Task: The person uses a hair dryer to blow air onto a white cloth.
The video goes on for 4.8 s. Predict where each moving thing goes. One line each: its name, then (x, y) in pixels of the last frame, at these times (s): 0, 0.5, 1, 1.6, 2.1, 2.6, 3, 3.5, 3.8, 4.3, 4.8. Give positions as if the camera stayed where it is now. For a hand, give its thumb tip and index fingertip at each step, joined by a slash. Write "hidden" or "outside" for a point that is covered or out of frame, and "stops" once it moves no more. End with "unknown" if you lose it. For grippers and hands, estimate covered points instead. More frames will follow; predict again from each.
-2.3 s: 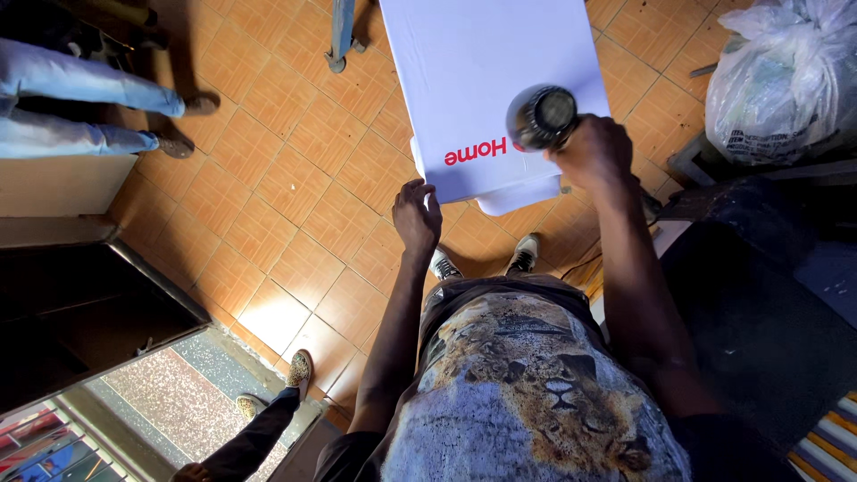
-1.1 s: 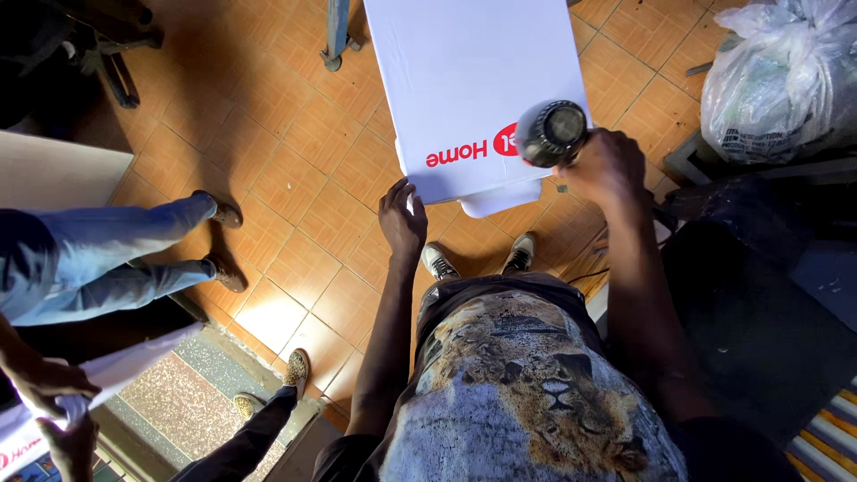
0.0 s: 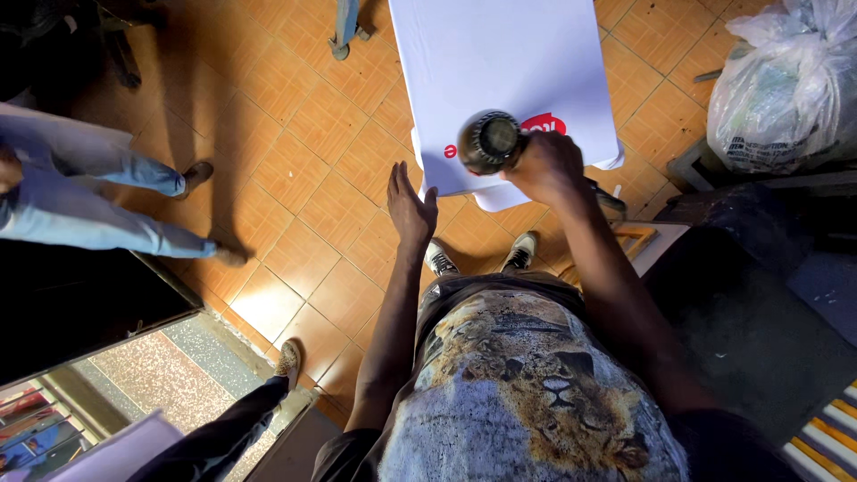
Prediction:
black hair dryer: (490, 143) (524, 123) (505, 133) (592, 117) (573, 129) (568, 102) (484, 141) (573, 121) (612, 126) (507, 134) (545, 128)
left hand: (434, 191)/(402, 162) (441, 192)/(390, 165) (437, 195)/(432, 183) (448, 204)/(432, 179) (454, 203)/(431, 180) (456, 203)/(436, 178) (455, 202)/(438, 179) (469, 183)/(445, 158) (512, 188)/(483, 147) (476, 203)/(440, 176) (448, 200)/(424, 179)
right hand: (502, 167)/(518, 161) (534, 150)/(551, 148) (518, 160)/(530, 151) (594, 149)/(612, 146) (582, 159)/(597, 156) (568, 136)/(582, 128) (499, 166)/(509, 157) (576, 150)/(589, 146) (613, 159)/(633, 154) (516, 162)/(530, 149) (556, 157)/(570, 154)

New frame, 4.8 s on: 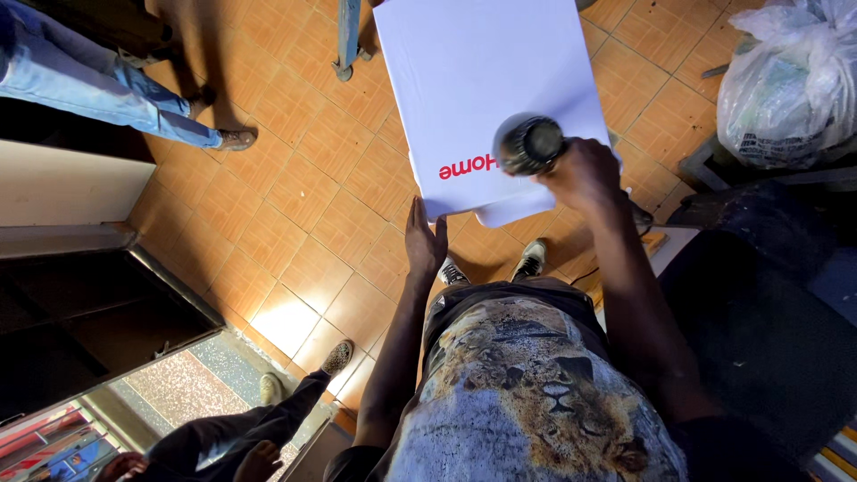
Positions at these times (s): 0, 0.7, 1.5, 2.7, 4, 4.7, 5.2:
black hair dryer: (530, 145) (470, 162) (473, 156) (519, 156) (620, 138) (458, 164) (388, 167)
left hand: (444, 217)/(419, 197) (439, 218)/(423, 199) (436, 219)/(426, 201) (462, 209)/(456, 200) (489, 210)/(478, 187) (406, 216)/(384, 197) (403, 215)/(366, 198)
right hand: (542, 173)/(558, 169) (480, 190)/(496, 176) (486, 178)/(504, 172) (519, 190)/(543, 174) (605, 172)/(628, 168) (468, 192)/(484, 181) (399, 187)/(416, 183)

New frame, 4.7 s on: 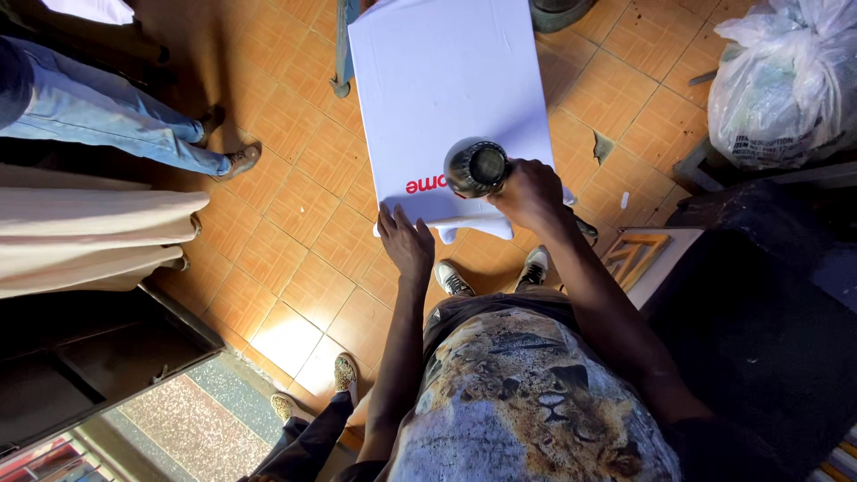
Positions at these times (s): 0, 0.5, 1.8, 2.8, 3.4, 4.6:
black hair dryer: (477, 169) (408, 174) (439, 178) (489, 154) (517, 157) (428, 177)
left hand: (420, 224)/(399, 206) (417, 224)/(381, 208) (423, 223)/(384, 203) (398, 224)/(387, 207) (403, 225)/(390, 210) (407, 226)/(392, 211)
right hand: (488, 196)/(503, 185) (420, 194)/(435, 189) (455, 196)/(469, 189) (498, 177)/(513, 172) (530, 182)/(543, 178) (445, 195)/(459, 190)

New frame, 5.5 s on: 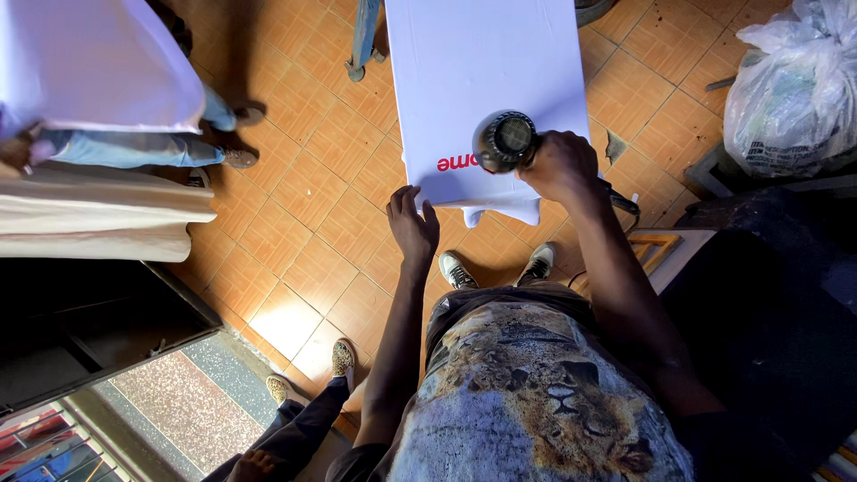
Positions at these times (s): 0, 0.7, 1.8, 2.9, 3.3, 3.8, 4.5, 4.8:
black hair dryer: (506, 142) (492, 150) (529, 148) (576, 138) (537, 156) (533, 154) (495, 158) (473, 156)
left hand: (427, 205)/(420, 190) (433, 207)/(422, 190) (428, 208)/(416, 193) (449, 197)/(432, 180) (450, 199)/(430, 180) (445, 202)/(424, 180) (443, 201)/(417, 179) (427, 212)/(415, 196)
right hand: (520, 163)/(536, 163) (502, 175)/(518, 169) (540, 175)/(555, 170) (584, 165)/(597, 160) (550, 181)/(563, 174) (546, 176)/(561, 173) (513, 181)/(520, 174) (496, 173)/(502, 171)

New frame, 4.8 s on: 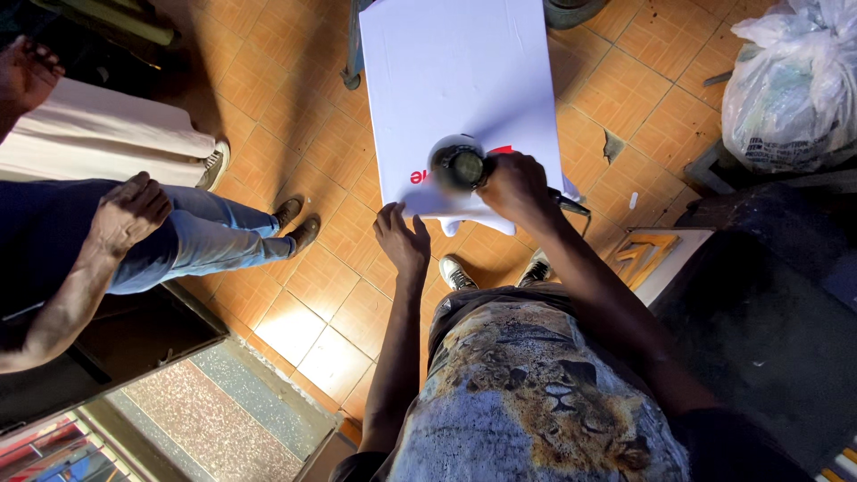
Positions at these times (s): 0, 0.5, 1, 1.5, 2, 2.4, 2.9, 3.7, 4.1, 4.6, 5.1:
black hair dryer: (459, 166) (500, 170) (515, 170) (513, 173) (601, 149) (595, 140) (544, 152) (512, 163) (564, 141) (531, 144) (509, 149)
left hand: (418, 221)/(405, 205) (449, 211)/(451, 204) (475, 202)/(477, 206) (474, 205)/(476, 205) (488, 197)/(491, 191) (469, 206)/(462, 190) (423, 214)/(410, 196) stops
right hand: (482, 182)/(488, 180) (508, 194)/(519, 196) (513, 198)/(528, 198) (510, 203)/(528, 192) (569, 192)/(592, 169) (592, 168)/(617, 170) (556, 179)/(572, 172) (528, 188)/(540, 181) (571, 171)/(589, 166) (539, 170)/(555, 163) (518, 178)/(534, 172)

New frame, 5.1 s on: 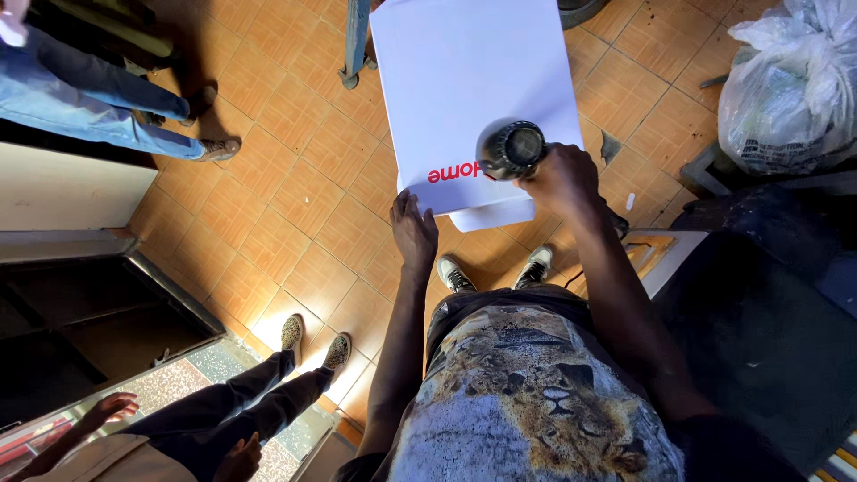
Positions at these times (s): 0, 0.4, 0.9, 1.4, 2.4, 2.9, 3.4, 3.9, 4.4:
black hair dryer: (512, 150) (442, 161) (452, 154) (458, 159) (493, 154) (480, 152) (440, 166) (448, 165) (491, 156)
left hand: (429, 214)/(417, 198) (424, 211)/(406, 193) (429, 212)/(406, 193) (420, 211)/(402, 196) (416, 216)/(407, 202) (410, 217)/(408, 203) (418, 218)/(406, 202) stops
right hand: (520, 179)/(537, 173) (457, 182)/(467, 177) (467, 174)/(479, 169) (479, 175)/(491, 172) (508, 172)/(523, 170) (497, 170)/(510, 168) (462, 177)/(473, 178) (467, 179)/(480, 177) (506, 174)/(522, 171)

